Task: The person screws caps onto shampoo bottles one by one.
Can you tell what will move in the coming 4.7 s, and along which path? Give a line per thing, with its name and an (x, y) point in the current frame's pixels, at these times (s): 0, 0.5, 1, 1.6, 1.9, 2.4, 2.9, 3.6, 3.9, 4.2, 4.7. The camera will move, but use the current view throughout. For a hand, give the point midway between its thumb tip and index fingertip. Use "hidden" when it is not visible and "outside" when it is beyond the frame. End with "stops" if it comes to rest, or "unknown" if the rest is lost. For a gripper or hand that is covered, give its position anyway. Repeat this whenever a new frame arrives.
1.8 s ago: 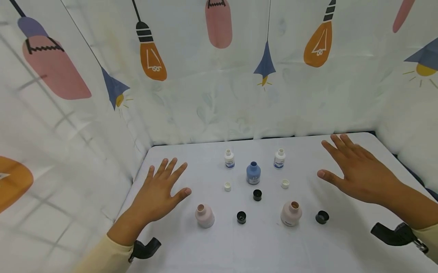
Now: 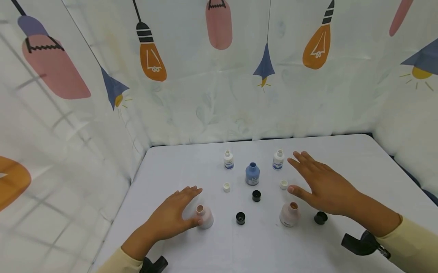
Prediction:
left hand: (195, 207) (197, 213) (198, 219) stops

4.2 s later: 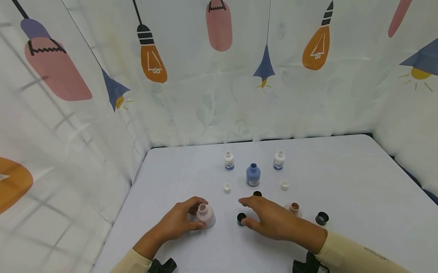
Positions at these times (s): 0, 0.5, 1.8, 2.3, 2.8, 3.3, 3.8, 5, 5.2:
black bottle cap: (242, 219) (242, 219) (242, 218) (241, 211) (238, 207) (233, 206) (228, 206) (218, 205) (217, 205)
right hand: (234, 214) (235, 220) (235, 223) (233, 216) (231, 212) (226, 211) (219, 211) (209, 209) (208, 209)

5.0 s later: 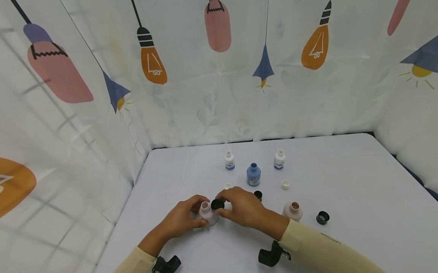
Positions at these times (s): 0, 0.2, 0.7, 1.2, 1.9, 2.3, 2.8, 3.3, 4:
black bottle cap: (218, 205) (216, 205) (215, 202) (212, 201) (207, 202) (204, 202) stops
right hand: (209, 209) (208, 209) (206, 206) (202, 204) (197, 204) (194, 207) stops

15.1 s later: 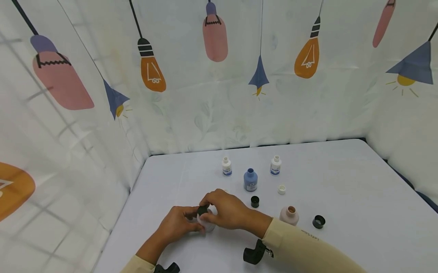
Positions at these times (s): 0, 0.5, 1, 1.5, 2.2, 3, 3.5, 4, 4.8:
pale pink shampoo bottle: (207, 220) (207, 220) (206, 220) (206, 220) (207, 219) (204, 214) (197, 203) (191, 191) (184, 182)
black bottle cap: (203, 210) (203, 211) (202, 210) (202, 210) (203, 210) (200, 205) (194, 194) (188, 184) (181, 174)
left hand: (199, 223) (198, 224) (199, 223) (199, 223) (199, 222) (196, 214) (189, 204) (183, 194) (176, 183)
right hand: (193, 215) (191, 215) (193, 215) (192, 214) (193, 214) (199, 208) (218, 202) (236, 194) (253, 187)

